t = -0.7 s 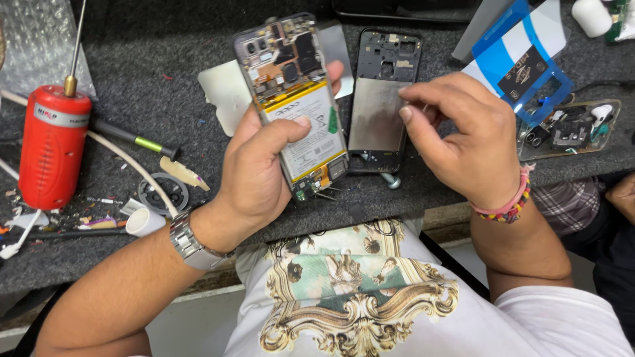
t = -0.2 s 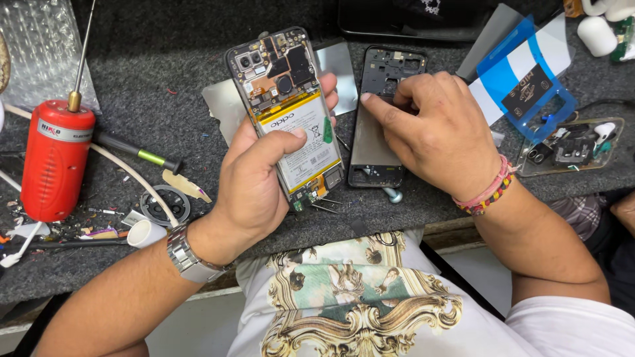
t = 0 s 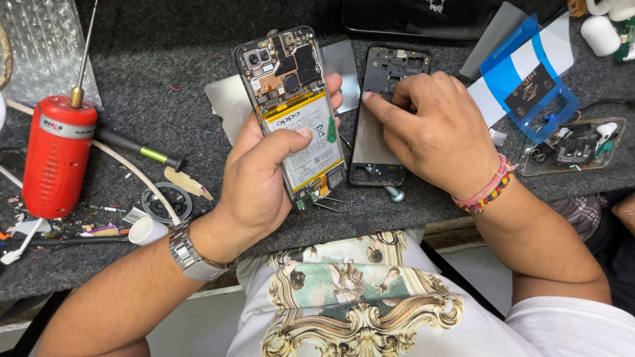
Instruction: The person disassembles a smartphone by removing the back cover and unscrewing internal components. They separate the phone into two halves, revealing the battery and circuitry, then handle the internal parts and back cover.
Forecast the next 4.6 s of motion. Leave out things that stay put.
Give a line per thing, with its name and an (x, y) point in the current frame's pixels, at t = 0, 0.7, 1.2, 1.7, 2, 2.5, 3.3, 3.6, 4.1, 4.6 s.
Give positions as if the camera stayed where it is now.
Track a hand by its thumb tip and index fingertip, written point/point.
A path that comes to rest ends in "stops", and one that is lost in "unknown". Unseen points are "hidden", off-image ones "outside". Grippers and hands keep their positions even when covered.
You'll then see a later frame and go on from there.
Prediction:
opened smartphone with exposed battery and circuitry: (291, 118) (289, 132) (296, 139) (338, 167) (352, 185) (338, 161) (370, 216) (373, 237) (425, 178) (396, 144)
left hand: (301, 137)/(318, 77) (300, 152)/(312, 91) (302, 159)/(326, 96) (337, 179)/(360, 145) (349, 206)/(368, 169) (349, 183)/(357, 155) (369, 246)/(388, 220) (365, 270)/(402, 201) (354, 180)/(360, 119) (342, 160)/(346, 125)
right hand: (390, 124)/(366, 100) (427, 207)/(435, 197) (440, 186)/(423, 174) (387, 185)/(345, 176) (379, 213)/(328, 183) (395, 183)/(349, 172) (387, 208)/(333, 203) (390, 240)/(334, 213) (442, 182)/(421, 160) (423, 144)/(413, 126)

